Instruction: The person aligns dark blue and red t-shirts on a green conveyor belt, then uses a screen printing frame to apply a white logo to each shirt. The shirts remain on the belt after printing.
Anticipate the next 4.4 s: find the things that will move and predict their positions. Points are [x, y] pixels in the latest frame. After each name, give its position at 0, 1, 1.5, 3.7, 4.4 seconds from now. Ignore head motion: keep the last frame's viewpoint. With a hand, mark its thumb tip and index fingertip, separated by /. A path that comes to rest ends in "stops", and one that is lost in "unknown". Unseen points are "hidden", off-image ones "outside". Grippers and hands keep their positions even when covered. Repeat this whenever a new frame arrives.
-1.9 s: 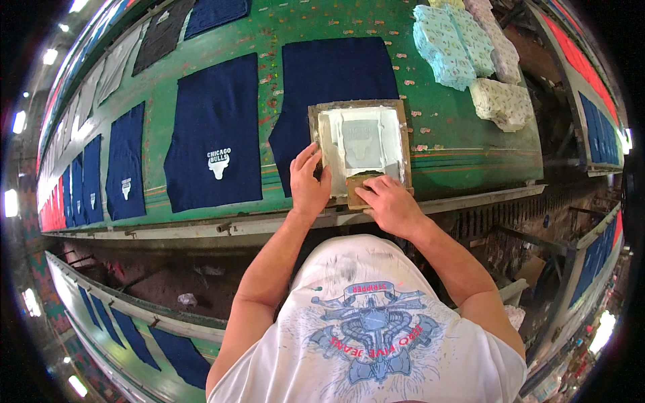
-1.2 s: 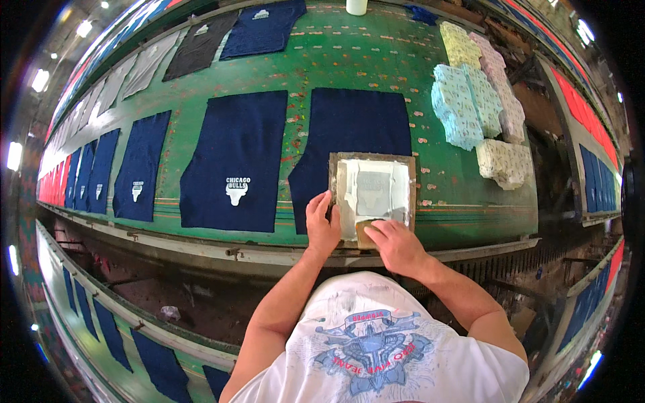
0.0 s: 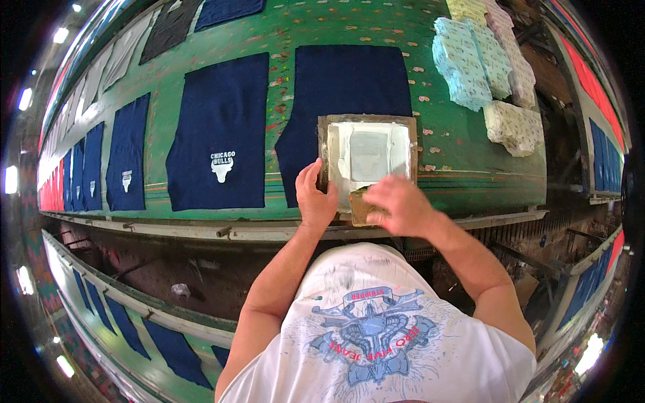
wooden screen printing frame: [368, 164] [366, 156] [282, 159] [155, 287] [172, 380]
small wooden squeegee: [368, 206] [365, 213] [298, 221] [185, 285] [177, 362]
left hand: [330, 181]/[319, 160] [314, 184]/[303, 170] [244, 202]/[228, 192] [176, 320]/[168, 324] [200, 394]/[198, 402]
right hand: [374, 211]/[368, 192] [433, 75]/[410, 77] [356, 166]/[333, 147] [157, 232]/[161, 237] [142, 350]/[154, 355]

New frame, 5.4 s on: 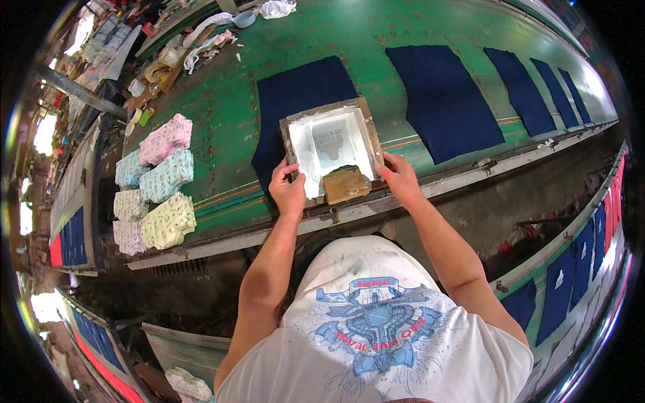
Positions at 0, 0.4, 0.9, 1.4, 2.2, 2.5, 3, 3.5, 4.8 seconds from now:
wooden screen printing frame: [333, 150] [336, 151] [334, 152] [333, 151] [334, 151] [334, 156] [334, 153] [337, 153] [357, 115]
small wooden squeegee: [346, 184] [345, 182] [347, 185] [335, 146] [339, 174] [324, 138] [343, 187] [353, 188] [377, 161]
left hand: [301, 173]/[297, 166] [306, 173]/[301, 164] [305, 171]/[301, 158] [302, 170]/[300, 159] [298, 172]/[295, 159] [296, 171]/[294, 160] [297, 172]/[294, 159] [304, 176]/[294, 161] [323, 149]/[316, 132]
right hand: [375, 165]/[380, 155] [359, 196]/[344, 182] [362, 185]/[343, 178] [347, 152]/[327, 142] [354, 176]/[333, 166] [341, 135]/[323, 131] [355, 196]/[340, 183] [319, 105]/[320, 104] [430, 126]/[411, 121]

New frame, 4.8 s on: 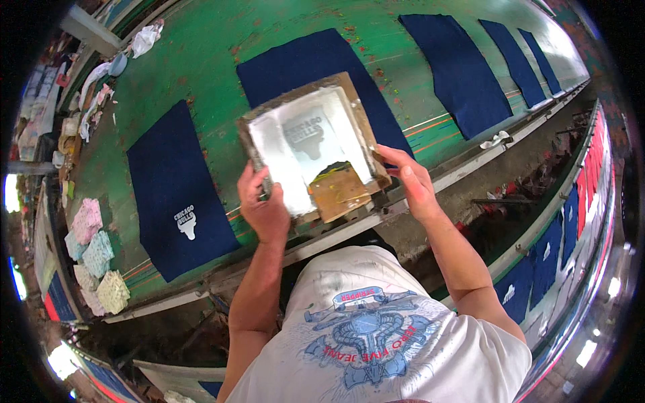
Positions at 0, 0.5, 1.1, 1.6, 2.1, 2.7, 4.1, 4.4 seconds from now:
wooden screen printing frame: [314, 147] [322, 145] [326, 145] [327, 146] [329, 147] [329, 146] [352, 108] [390, 88]
small wooden squeegee: [339, 191] [344, 189] [345, 174] [356, 173] [308, 115] [344, 189] [364, 171] [403, 144]
left hand: [275, 186]/[266, 168] [284, 182]/[276, 173] [294, 177]/[277, 159] [294, 174]/[285, 156] [287, 172]/[282, 159] [288, 174]/[282, 158] [302, 163]/[288, 152] [343, 132]/[335, 120]
right hand: [407, 166]/[380, 148] [405, 166]/[388, 149] [367, 185]/[342, 174] [374, 190]/[348, 176] [322, 118]/[307, 108] [366, 198]/[345, 188] [430, 122]/[415, 105] [470, 102]/[447, 92]

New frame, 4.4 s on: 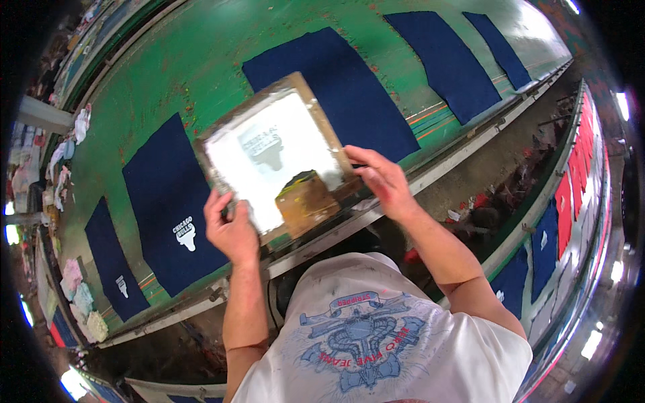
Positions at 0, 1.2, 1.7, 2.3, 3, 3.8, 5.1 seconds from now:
wooden screen printing frame: [276, 159] [290, 155] [288, 158] [291, 157] [289, 159] [295, 159] [453, 73]
small wooden squeegee: [306, 204] [312, 186] [330, 187] [268, 126] [309, 204] [328, 204] [462, 115]
left hand: [241, 203]/[232, 195] [260, 190]/[241, 174] [263, 191]/[251, 174] [255, 192]/[246, 179] [250, 194]/[243, 182] [264, 199]/[249, 186] [426, 101]/[422, 89]
right hand: [364, 168]/[348, 149] [337, 197]/[313, 187] [353, 202]/[318, 189] [277, 128]/[256, 121] [326, 223]/[306, 206] [246, 97]/[272, 98] [498, 93]/[485, 79]

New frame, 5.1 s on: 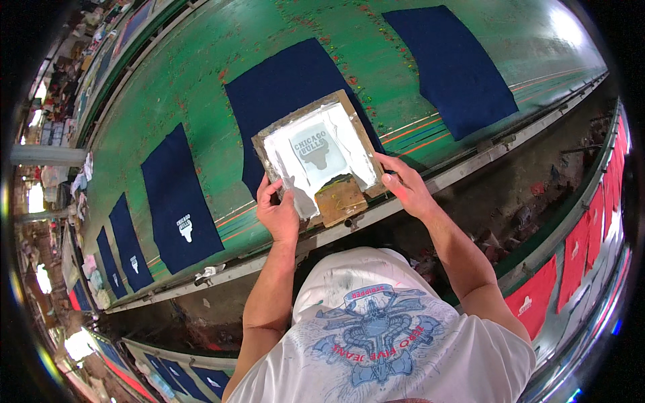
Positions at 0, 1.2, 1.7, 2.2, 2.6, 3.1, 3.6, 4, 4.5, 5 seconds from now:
wooden screen printing frame: [321, 158] [330, 160] [334, 157] [332, 158] [333, 158] [335, 155] [336, 158] [338, 157] [332, 132] [340, 130]
small wooden squeegee: [341, 199] [366, 123] [315, 136] [354, 182] [313, 134] [351, 193] [359, 194] [361, 199] [358, 177] [365, 173]
left hand: [289, 191]/[281, 182] [303, 187]/[295, 170] [302, 189]/[295, 171] [294, 189]/[289, 177] [294, 188]/[289, 177] [301, 187]/[291, 173] [306, 189]/[292, 176] [305, 194]/[290, 186] [286, 182]/[272, 176] [307, 168]/[299, 156]
right hand: [383, 179]/[377, 155] [365, 134]/[360, 120] [324, 136]/[308, 134] [372, 178]/[354, 179] [330, 129]/[312, 126] [371, 200]/[347, 195] [306, 106]/[312, 99] [298, 72]/[311, 82] [405, 152]/[394, 132] [415, 146]/[403, 132]

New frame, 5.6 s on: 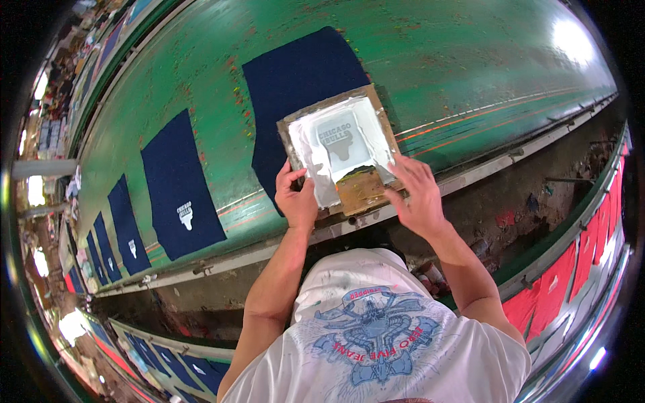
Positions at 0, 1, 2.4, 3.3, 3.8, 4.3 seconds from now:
small wooden squeegee: [362, 190] [357, 162] [339, 137] [355, 178] [339, 112] [356, 173]
right hand: [391, 192]/[388, 168] [376, 173]/[354, 162] [353, 141]/[337, 135] [372, 176]/[352, 178] [356, 112]/[336, 109] [372, 181]/[351, 173]

